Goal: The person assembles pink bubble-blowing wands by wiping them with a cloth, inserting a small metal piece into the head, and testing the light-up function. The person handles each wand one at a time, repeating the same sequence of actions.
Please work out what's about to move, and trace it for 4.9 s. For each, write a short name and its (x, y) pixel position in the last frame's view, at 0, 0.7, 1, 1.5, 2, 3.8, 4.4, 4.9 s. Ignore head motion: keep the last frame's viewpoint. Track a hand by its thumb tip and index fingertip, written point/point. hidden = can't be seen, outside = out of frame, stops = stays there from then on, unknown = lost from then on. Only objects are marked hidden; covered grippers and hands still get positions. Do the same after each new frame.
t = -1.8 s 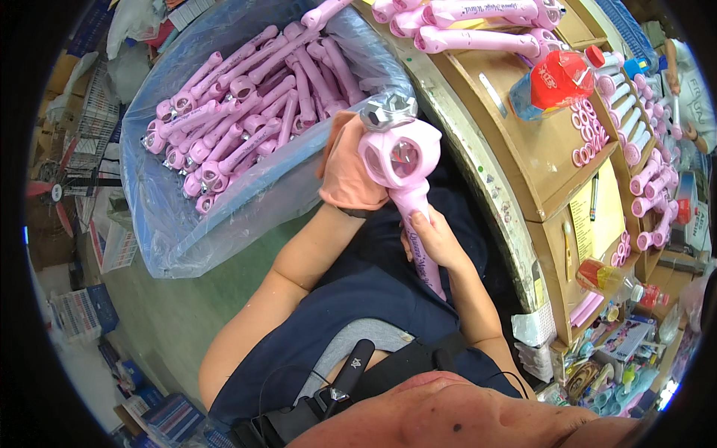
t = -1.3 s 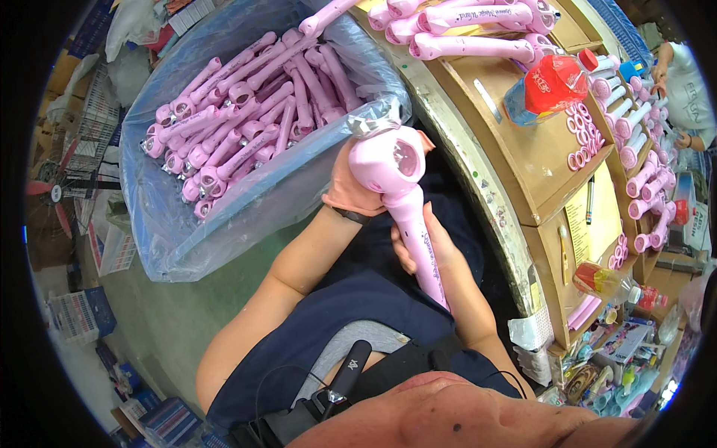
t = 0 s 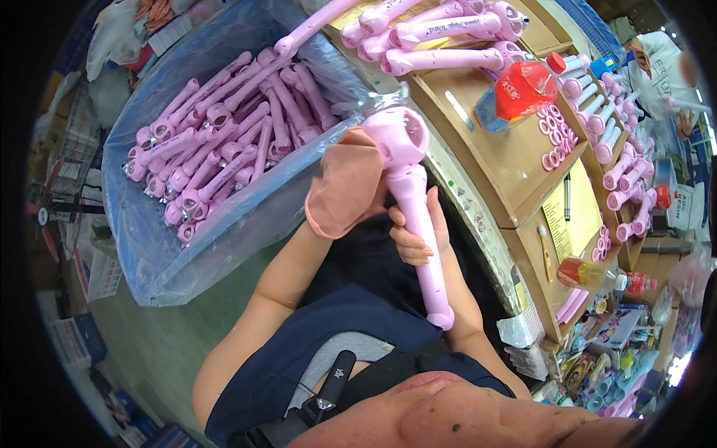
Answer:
pink wand with silver crown: (412, 202) (415, 201) (401, 205) (395, 203) (417, 194) (489, 94) stops
salmon-pink cloth: (344, 185) (336, 188) (340, 186) (335, 191) (338, 196) (354, 201) (381, 203) (376, 181)
bottle with red and blue label: (519, 93) (519, 93) (519, 93) (519, 93) (519, 93) (519, 93) (544, 115) (490, 124)
left hand: (370, 167)/(369, 157) (370, 177)/(371, 163) (365, 172)/(369, 161) (374, 183)/(374, 170) (388, 188)/(389, 144) (388, 212)/(397, 177) (422, 228)/(416, 207) (423, 163)/(437, 163)
right hand: (435, 186)/(400, 222) (420, 208)/(396, 200) (392, 235)/(417, 184) (389, 235)/(416, 181) (408, 224)/(443, 168) (431, 140)/(444, 128) (517, 111)/(552, 100) (473, 155)/(456, 134)

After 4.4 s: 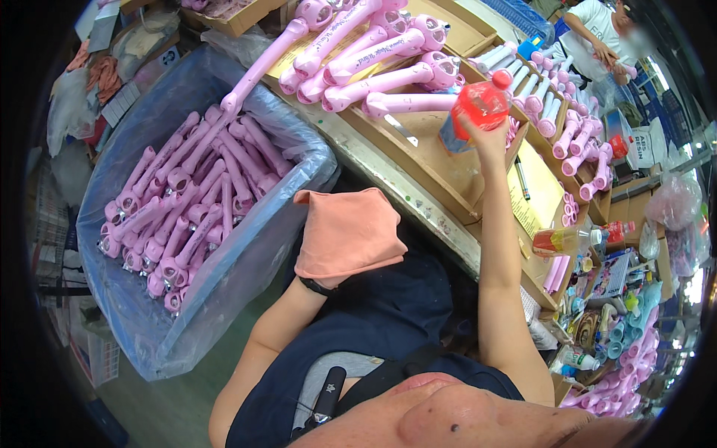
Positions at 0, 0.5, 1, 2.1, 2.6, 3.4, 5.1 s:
pink wand with silver crown: hidden hidden hidden (209, 247) (181, 176) (286, 192) (375, 183)
salmon-pink cloth: (348, 232) (339, 214) (337, 204) (136, 275) (135, 273) (294, 231) (335, 295)
bottle with red and blue label: (476, 113) (425, 139) (438, 153) (491, 142) stops
left hand: (391, 245)/(380, 228) (377, 186)/(389, 183) (354, 180)/(368, 185) (120, 286)/(122, 267) (122, 268)/(125, 247) (316, 200)/(312, 190) (352, 278)/(350, 275)
right hand: (453, 115)/(485, 96) (421, 167)/(400, 153) (442, 167)/(465, 127) (233, 230)/(225, 222) (236, 230)/(232, 208) (341, 283)/(351, 258) (422, 118)/(368, 113)

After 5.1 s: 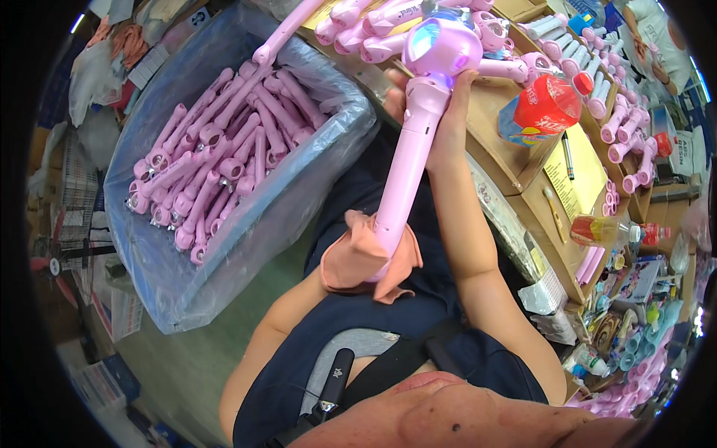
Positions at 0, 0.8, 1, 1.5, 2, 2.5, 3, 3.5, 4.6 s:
pink wand with silver crown: (414, 140) (431, 140) (423, 144) (389, 193) (373, 200) (376, 192) (386, 203) (388, 209) (391, 202)
salmon-pink cloth: (363, 255) (365, 237) (367, 246) (313, 189) (306, 177) (326, 197) (313, 181) (322, 191) (318, 181)
left hand: (382, 239)/(380, 235) (417, 229)/(398, 216) (395, 234)/(386, 224) (299, 135)/(349, 124) (310, 123)/(337, 113) (327, 138)/(339, 125) (323, 123)/(356, 116) (309, 130)/(346, 120) (371, 166)/(360, 120)
right hand: (469, 74)/(410, 66) (439, 94)/(419, 91) (447, 90)/(414, 87) (379, 212)/(384, 161) (378, 219)/(393, 172) (377, 221)/(392, 167) (382, 224)/(374, 207) (387, 217)/(379, 217) (386, 217)/(386, 211)

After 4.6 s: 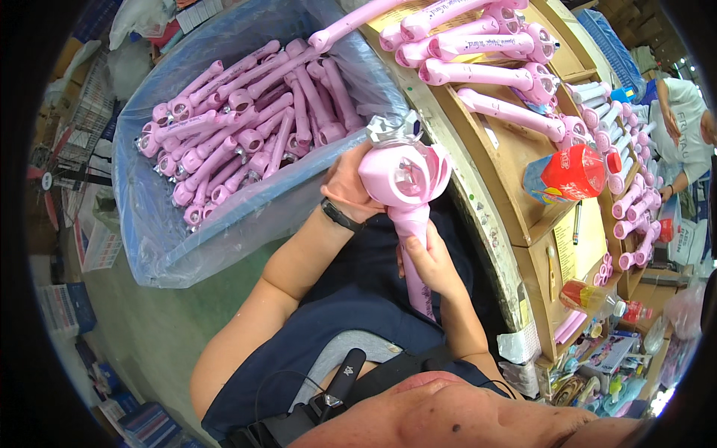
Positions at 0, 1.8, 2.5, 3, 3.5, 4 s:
pink wand with silver crown: (411, 224) (410, 206) (405, 198) (402, 194) (388, 185) (390, 187)
salmon-pink cloth: (350, 185) (355, 170) (341, 182) (339, 180) (360, 181) (360, 182)
left hand: (407, 186)/(406, 137) (332, 141)/(332, 140) (394, 154)/(386, 142) (372, 159)/(362, 141) (358, 145)/(361, 148) (349, 140)/(347, 138)
right hand: (401, 236)/(400, 229) (430, 203)/(391, 231) (390, 215)/(406, 208) (387, 217)/(407, 194) (418, 134)/(433, 95) (419, 152)/(450, 118)

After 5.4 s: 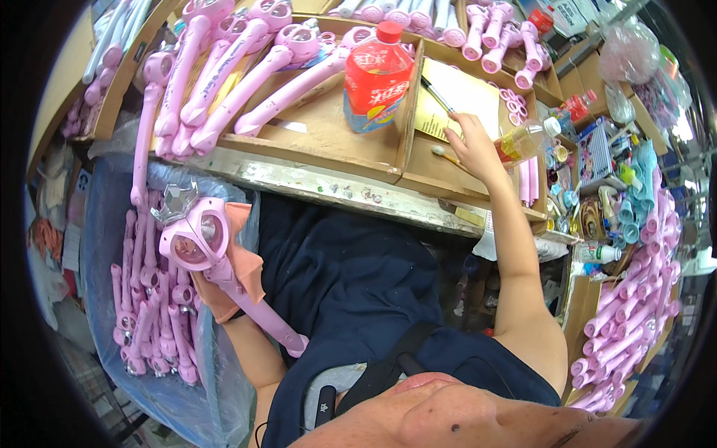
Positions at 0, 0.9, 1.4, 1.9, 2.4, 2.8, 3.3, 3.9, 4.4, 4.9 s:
pink wand with silver crown: (233, 286) (249, 265) (262, 258) (258, 267) (263, 266) (277, 264) (267, 269) (266, 270) (259, 274) (260, 273)
salmon-pink cloth: (233, 269) (239, 252) (228, 253) (222, 266) (225, 266) (244, 269) (237, 276) (237, 278) (233, 284) (230, 278)
small screwdriver: hidden hidden (399, 225) (275, 257) (284, 254) (309, 227) (309, 234) (310, 234) (310, 229) (300, 249)
left hand: (198, 256)/(200, 243) (193, 232)/(208, 209) (204, 215)/(254, 185) (201, 234)/(264, 208) (244, 233)/(244, 224) (229, 245)/(237, 250) (246, 237)/(253, 244) (243, 234)/(263, 238) (231, 236)/(269, 243) (219, 241)/(234, 217)
right hand: (439, 137)/(446, 125) (516, 174)/(524, 172) (448, 234)/(460, 211) (315, 267)/(320, 245) (320, 263)/(327, 242) (335, 229)/(338, 216) (333, 237)/(339, 225) (330, 234)/(334, 223) (329, 225)/(332, 219) (323, 252)/(329, 236)

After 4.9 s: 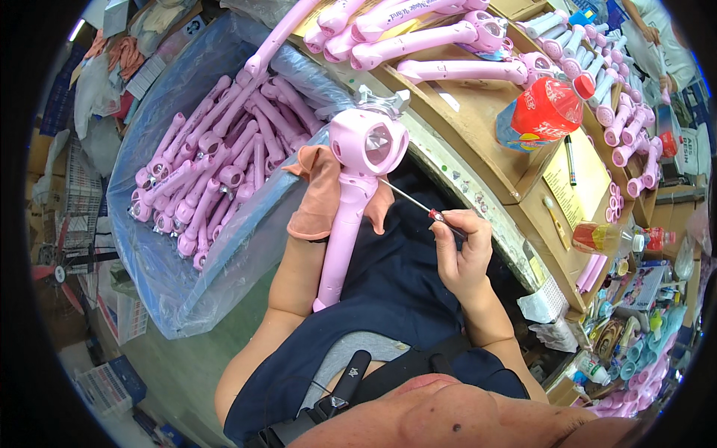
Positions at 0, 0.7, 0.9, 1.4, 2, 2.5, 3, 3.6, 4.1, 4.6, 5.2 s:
pink wand with silver crown: (352, 206) (364, 211) (362, 213) (367, 212) (332, 169) (392, 184) (405, 185) (398, 190) (390, 194) (408, 186) (370, 180)
salmon-pink cloth: (318, 193) (327, 209) (324, 208) (330, 211) (305, 173) (338, 185) (350, 193) (352, 198) (346, 189) (359, 201) (337, 173)
small screwdriver: (430, 213) (435, 203) (434, 207) (438, 220) (508, 223) (557, 224) stops
left hand: (334, 154)/(356, 141) (357, 192)/(353, 183) (351, 185)/(346, 183) (367, 188)/(372, 151) (253, 131)/(348, 108) (363, 154)/(372, 130) (382, 159)/(399, 143) (413, 184)/(401, 176) (413, 169)/(380, 131) (414, 186)/(410, 166) (331, 119)/(374, 119)
right hand: (429, 225)/(448, 215) (441, 202)/(439, 210) (434, 215)/(436, 212) (429, 225)/(428, 223) (555, 229)/(561, 224) (401, 194)/(383, 205) (405, 194)/(395, 192) (399, 199)/(392, 198) (391, 206)/(387, 206) (408, 197)/(406, 174) (363, 245)/(365, 218)

